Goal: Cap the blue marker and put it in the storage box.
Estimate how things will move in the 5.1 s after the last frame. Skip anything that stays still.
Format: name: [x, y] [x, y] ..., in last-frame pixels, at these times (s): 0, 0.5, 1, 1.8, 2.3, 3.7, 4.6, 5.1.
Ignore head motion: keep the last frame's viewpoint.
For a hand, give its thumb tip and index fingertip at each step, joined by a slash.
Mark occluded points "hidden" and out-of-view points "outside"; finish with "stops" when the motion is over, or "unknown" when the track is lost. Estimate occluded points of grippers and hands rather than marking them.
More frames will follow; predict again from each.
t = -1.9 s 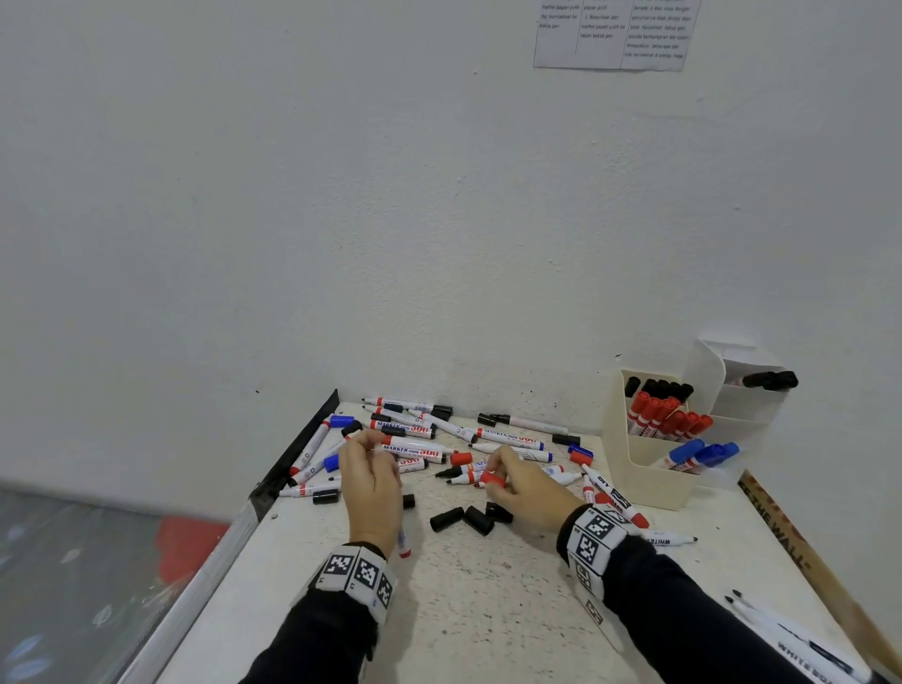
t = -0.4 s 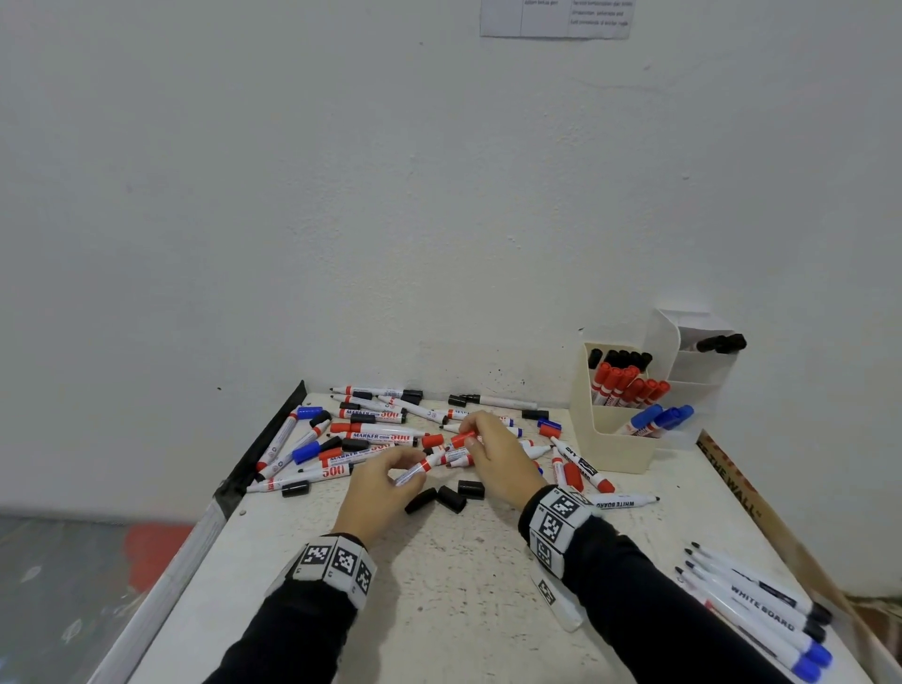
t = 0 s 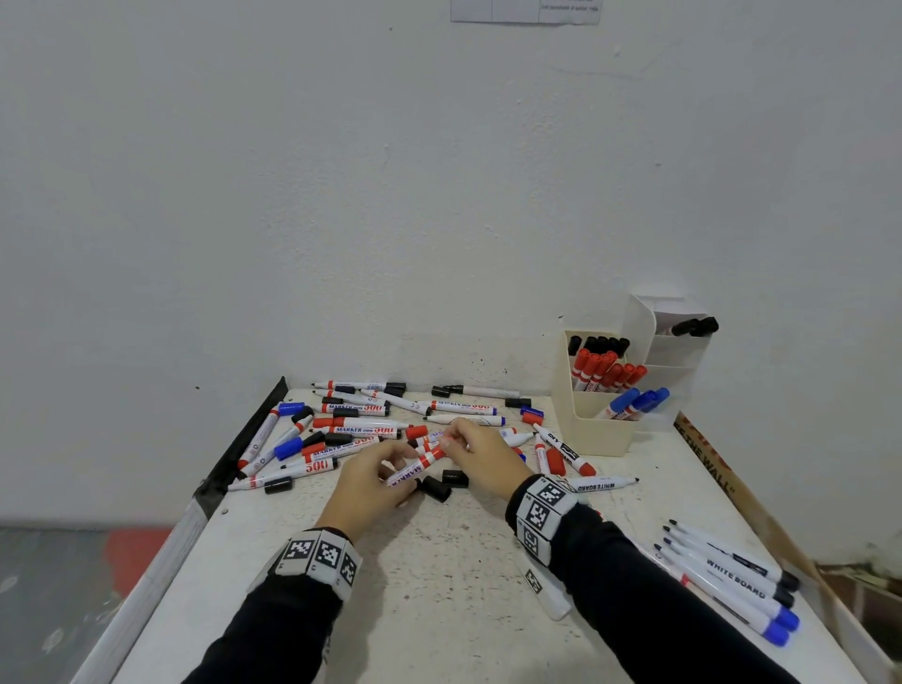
red marker: [414, 468] [417, 465] [429, 454] [418, 459] [455, 412] [582, 364] hidden hidden
red marker cap: [438, 453] [449, 445] [450, 442] [432, 436] [473, 381] [590, 339] hidden hidden
left hand: [416, 478]/[423, 457] [421, 482]/[425, 460] [418, 465]/[421, 445] [408, 446]/[425, 473] [379, 441]/[382, 432] [362, 467]/[348, 452] [365, 466]/[359, 449] [354, 485]/[348, 463]
right hand: [438, 436]/[441, 449] [445, 411]/[464, 451] [451, 413]/[458, 436] [425, 404]/[438, 434] [472, 358]/[469, 370] [587, 335]/[588, 335] [429, 424]/[418, 427] [361, 499]/[363, 490]

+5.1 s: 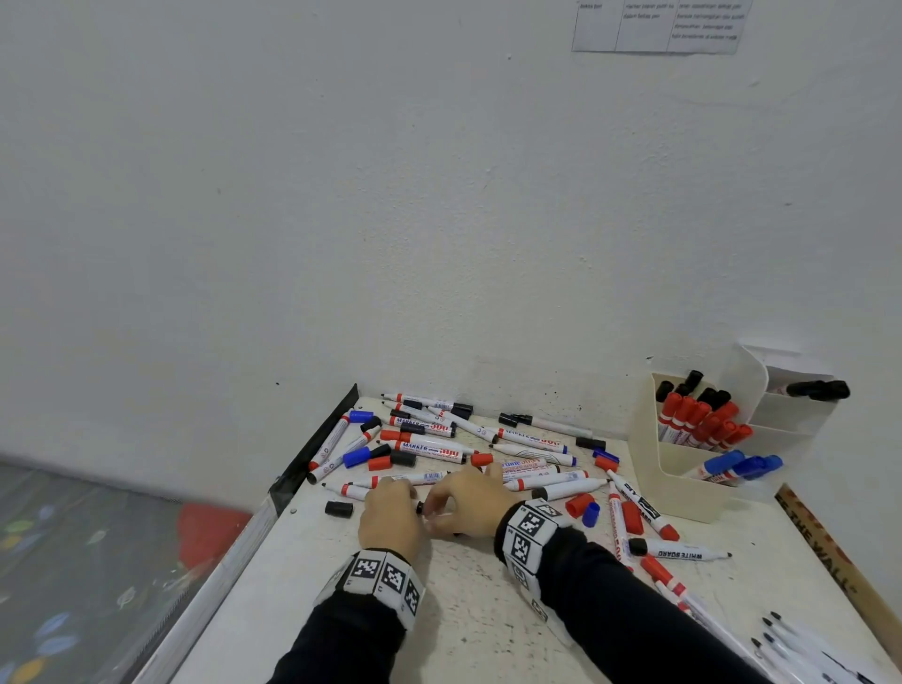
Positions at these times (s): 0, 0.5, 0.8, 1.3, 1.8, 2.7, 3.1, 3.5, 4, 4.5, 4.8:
black marker: [409, 479] [422, 476] [396, 425] [437, 469] [474, 474] [493, 485] [492, 477] [512, 458] [666, 367] [690, 367] [675, 387]
black marker cap: [421, 508] [449, 485] [466, 472] [492, 450] [501, 461] [512, 468] [510, 458] [544, 425] [697, 336] [715, 331] [683, 367]
black marker: [355, 492] [355, 492] [355, 492] [355, 492] [355, 492] [355, 492] [355, 492] [355, 492] [355, 492] [444, 467] [446, 484]
left hand: [417, 506]/[412, 481] [405, 458]/[399, 453] [401, 471]/[396, 431] [435, 471]/[435, 453] [457, 481]/[466, 466] [483, 484]/[488, 514] [484, 474]/[495, 505] [463, 476]/[473, 470] [433, 499]/[426, 474] [417, 482]/[413, 470] [421, 472]/[419, 474]
right hand: [424, 523]/[425, 513] [407, 534]/[416, 522] [418, 532]/[413, 514] [489, 451]/[480, 435] [503, 459]/[488, 447] [514, 438]/[518, 470] [505, 428]/[516, 462] [546, 400]/[544, 428] [687, 330]/[687, 333] [714, 331]/[716, 334] [682, 368]/[679, 360]

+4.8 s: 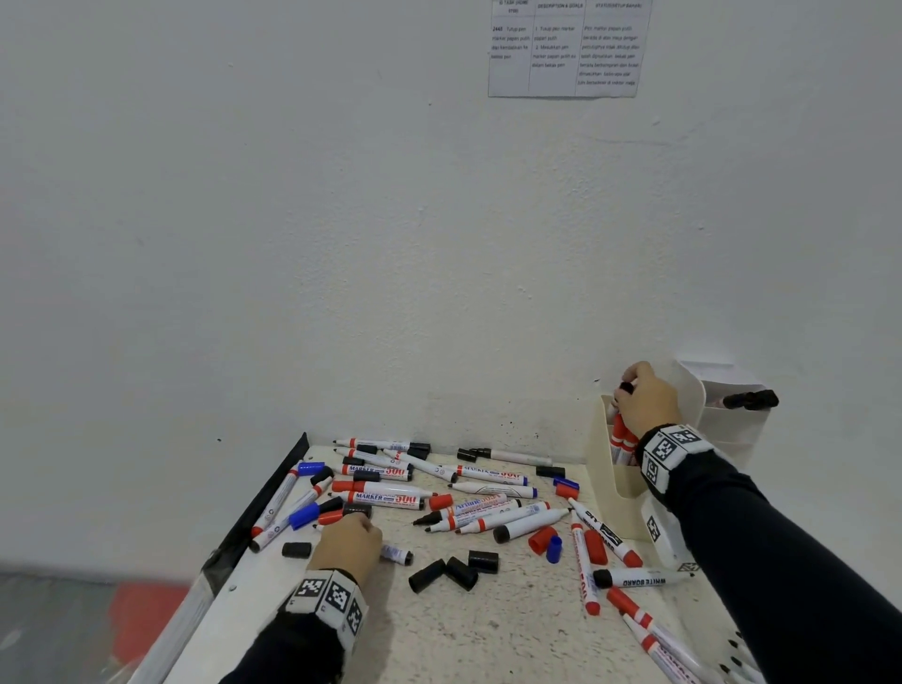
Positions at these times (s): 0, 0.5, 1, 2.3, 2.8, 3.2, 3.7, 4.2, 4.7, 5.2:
black marker cap: [627, 388] [608, 404] hidden hidden hidden hidden hidden hidden hidden hidden
black marker: [381, 551] [369, 542] [337, 497] [213, 572] [227, 578] [245, 570] [290, 545] [360, 533] [383, 524] [537, 390]
black marker cap: [296, 550] [296, 550] [296, 550] [309, 557] [324, 512] [316, 530] [357, 503] [397, 499] [410, 490] [566, 354]
left hand: [375, 525]/[374, 526] [378, 519]/[372, 516] [349, 486]/[350, 489] [245, 567]/[255, 568] [268, 577]/[278, 566] [279, 558]/[294, 563] [330, 528]/[323, 517] [374, 510]/[385, 532] [399, 499]/[407, 536] [325, 493]/[331, 501]
right hand: [626, 389]/[623, 382] [608, 409]/[612, 408] [596, 417]/[595, 401] [306, 571]/[288, 572] [326, 514]/[305, 512] [315, 521]/[300, 516] [354, 471]/[366, 507] [390, 475]/[399, 501] [396, 462]/[414, 495] [558, 347]/[554, 350]

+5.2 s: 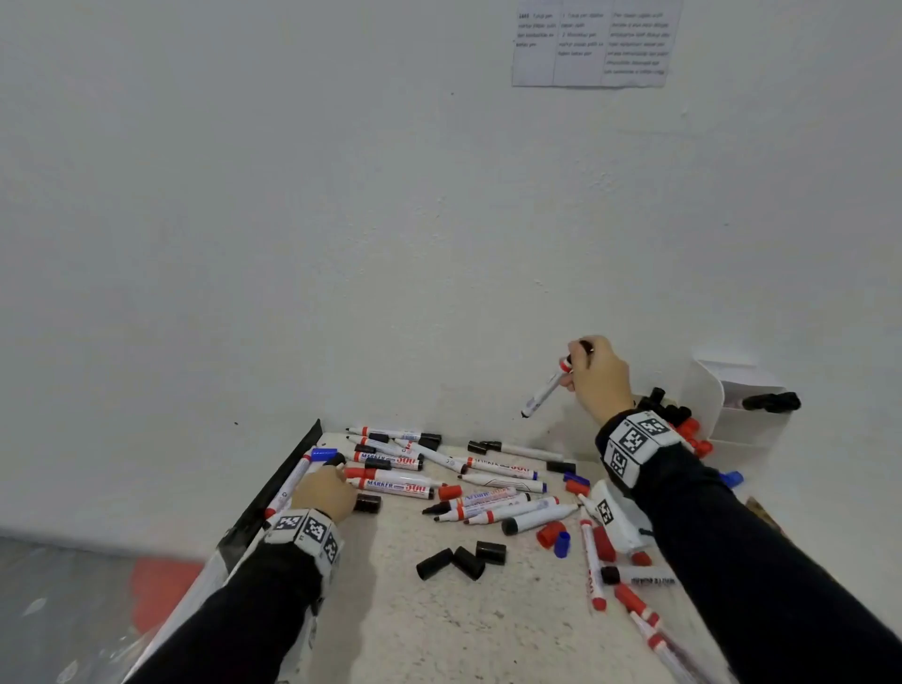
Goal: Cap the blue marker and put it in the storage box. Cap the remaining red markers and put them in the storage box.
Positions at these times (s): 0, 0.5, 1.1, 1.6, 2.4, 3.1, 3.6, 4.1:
black marker: [552, 384] [653, 375] [636, 399] hidden hidden hidden hidden hidden
black marker cap: [582, 350] [689, 334] [640, 381] hidden hidden hidden hidden hidden
blue marker cap: hidden hidden hidden [328, 468] [363, 468] [476, 504] [532, 555] [550, 574]
blue whiteboard marker: hidden hidden hidden hidden hidden outside outside [772, 665]
left hand: [339, 478]/[344, 486] [324, 479]/[318, 483] [323, 482]/[319, 476] [326, 468]/[323, 456] [374, 471]/[367, 464] [486, 510]/[482, 494] [541, 561]/[539, 546] [559, 581]/[549, 553]
right hand: [575, 342]/[570, 345] [686, 330]/[686, 335] [639, 380]/[637, 382] [628, 391]/[633, 398] [618, 406]/[622, 403] [701, 495]/[702, 505] outside [734, 599]/[725, 586]

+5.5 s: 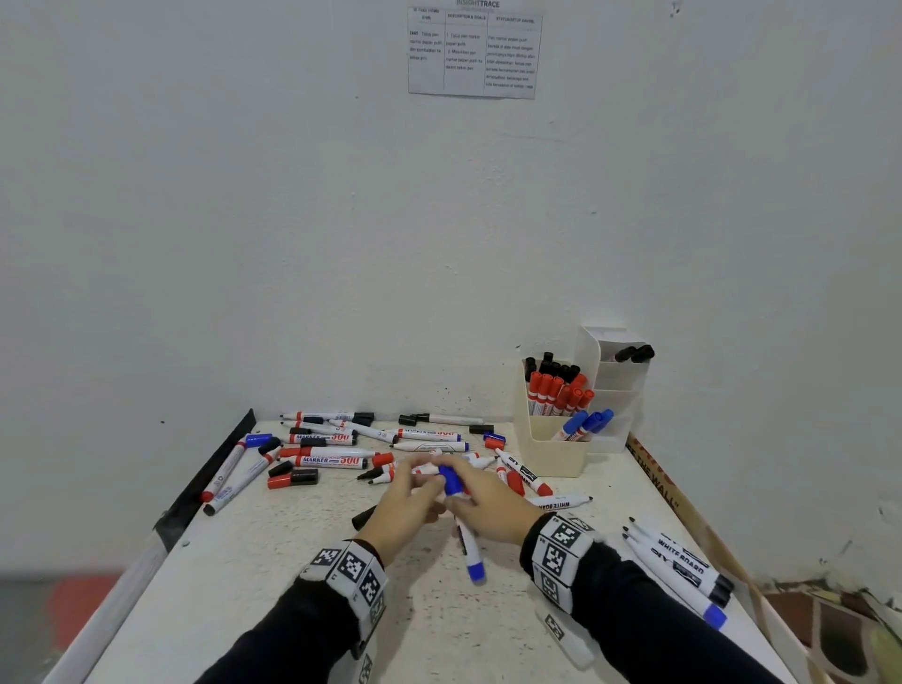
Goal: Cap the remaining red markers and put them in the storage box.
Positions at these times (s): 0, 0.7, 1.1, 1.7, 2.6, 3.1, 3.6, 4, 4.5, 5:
blue marker cap: [451, 481] [457, 467] [453, 476] [441, 482] [448, 471] [450, 472] [536, 402] [692, 350] [658, 401] [641, 407]
blue whiteboard marker: [468, 543] [434, 483] [429, 486] [422, 491] [434, 477] [437, 477] [512, 438] [654, 366] [644, 406] [623, 408]
red marker: [577, 580] [577, 580] [577, 580] [577, 580] [577, 580] [577, 580] [577, 580] [577, 580] [581, 596] [537, 552]
left hand: [445, 478]/[437, 459] [437, 492]/[437, 477] [432, 491]/[432, 478] [435, 481]/[429, 500] [446, 470]/[424, 488] [450, 469]/[427, 496] [515, 457]/[496, 454] [556, 540]/[540, 537] [557, 544]/[553, 559] [524, 492]/[526, 522]
right hand: [443, 497]/[428, 456] [460, 456]/[450, 453] [453, 454]/[447, 463] [441, 453]/[440, 472] [450, 449]/[452, 463] [453, 455]/[454, 465] [518, 403]/[521, 397] [669, 342]/[686, 335] [643, 407]/[657, 391] [631, 407]/[643, 405]

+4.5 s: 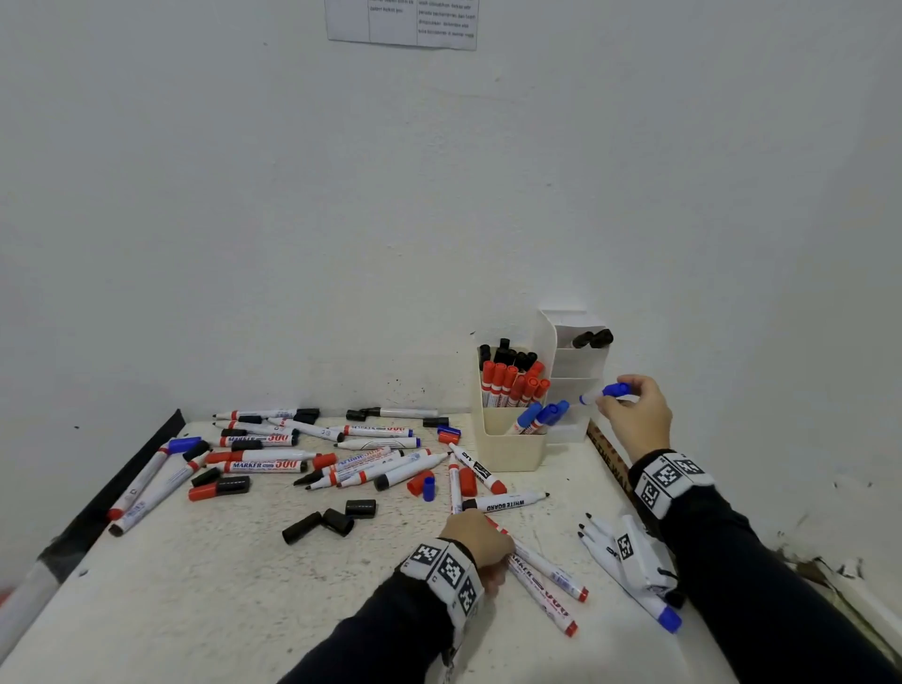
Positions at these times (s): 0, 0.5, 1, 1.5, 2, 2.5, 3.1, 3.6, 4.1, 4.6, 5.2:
blue marker cap: [616, 391] [599, 396] [580, 398] stops
blue whiteboard marker: [600, 396] [581, 397] [566, 401] stops
red marker: [540, 592] [490, 544] [437, 529] [422, 524] [369, 524] [307, 532] [271, 527] [282, 530] [282, 527] [285, 525] [296, 471]
red marker cap: [448, 437] [448, 437] [448, 437] [448, 437] [448, 437] hidden hidden hidden hidden [439, 412] [344, 445]
small blue marker cap: [428, 488] [428, 488] [428, 488] [428, 488] [428, 488] [428, 488] [433, 434] [428, 439] [432, 434] [426, 437] [426, 437]
left hand: [507, 548]/[503, 564] [472, 494]/[475, 526] [439, 471]/[438, 497] [430, 471]/[429, 494] [386, 460]/[395, 477] [315, 473]/[319, 489] [283, 471]/[284, 484] [295, 475]/[296, 488] [295, 472]/[297, 487] [301, 470]/[305, 483] [307, 466]/[309, 474]
right hand: [601, 396]/[616, 379] [590, 395]/[602, 394] [591, 405]/[596, 393] [591, 408]/[586, 395] [634, 361]/[628, 355] [430, 431]/[425, 429] [438, 428]/[432, 422] [444, 438]/[429, 431] [439, 436]/[445, 432] [448, 420]/[439, 413] [344, 446]/[337, 431]

